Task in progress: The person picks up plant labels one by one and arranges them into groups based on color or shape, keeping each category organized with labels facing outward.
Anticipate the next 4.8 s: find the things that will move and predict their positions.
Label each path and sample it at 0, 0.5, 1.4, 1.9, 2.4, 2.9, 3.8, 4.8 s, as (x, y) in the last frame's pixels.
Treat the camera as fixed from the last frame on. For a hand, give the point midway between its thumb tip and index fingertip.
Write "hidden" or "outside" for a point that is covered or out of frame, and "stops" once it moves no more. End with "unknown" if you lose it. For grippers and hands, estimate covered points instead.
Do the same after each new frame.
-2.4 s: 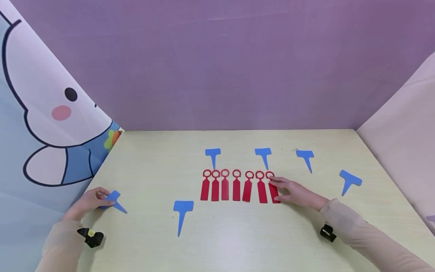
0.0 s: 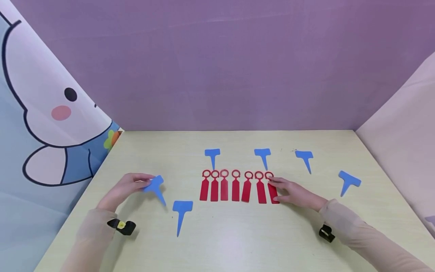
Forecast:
blue T-shaped plant label: (156, 187) (172, 187) (192, 196) (201, 203) (203, 207) (203, 208) stops
left hand: (151, 180) (167, 180) (189, 188) (200, 196) (203, 199) (204, 201) (205, 203) (204, 195)

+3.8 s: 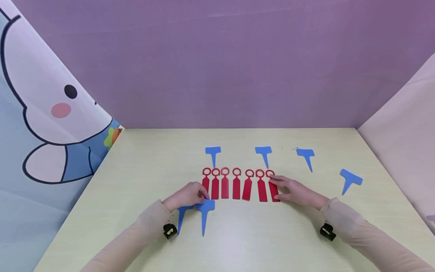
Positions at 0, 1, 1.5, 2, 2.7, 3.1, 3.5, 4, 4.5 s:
left hand: (206, 201) (205, 194) (202, 180) (203, 171) (204, 160) (206, 153) (208, 150) stops

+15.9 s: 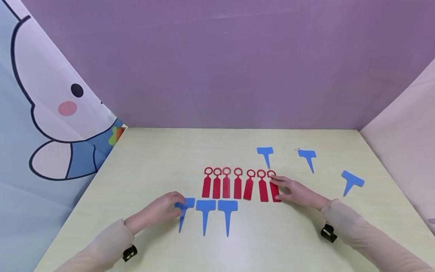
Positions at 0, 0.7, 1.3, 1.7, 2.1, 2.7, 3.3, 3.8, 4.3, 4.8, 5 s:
left hand: (182, 210) (183, 217) stops
right hand: (273, 191) (273, 191) (273, 191) (273, 191) (273, 191) (275, 184) (276, 171) (272, 160) (268, 152) stops

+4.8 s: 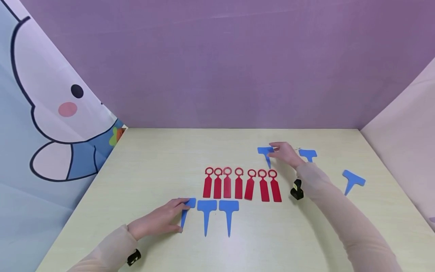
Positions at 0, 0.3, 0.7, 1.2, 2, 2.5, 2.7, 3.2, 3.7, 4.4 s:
right hand: (267, 149) (267, 150) (267, 150) (267, 151) (267, 151) (268, 148) (269, 147) (275, 143) (276, 143) (269, 152)

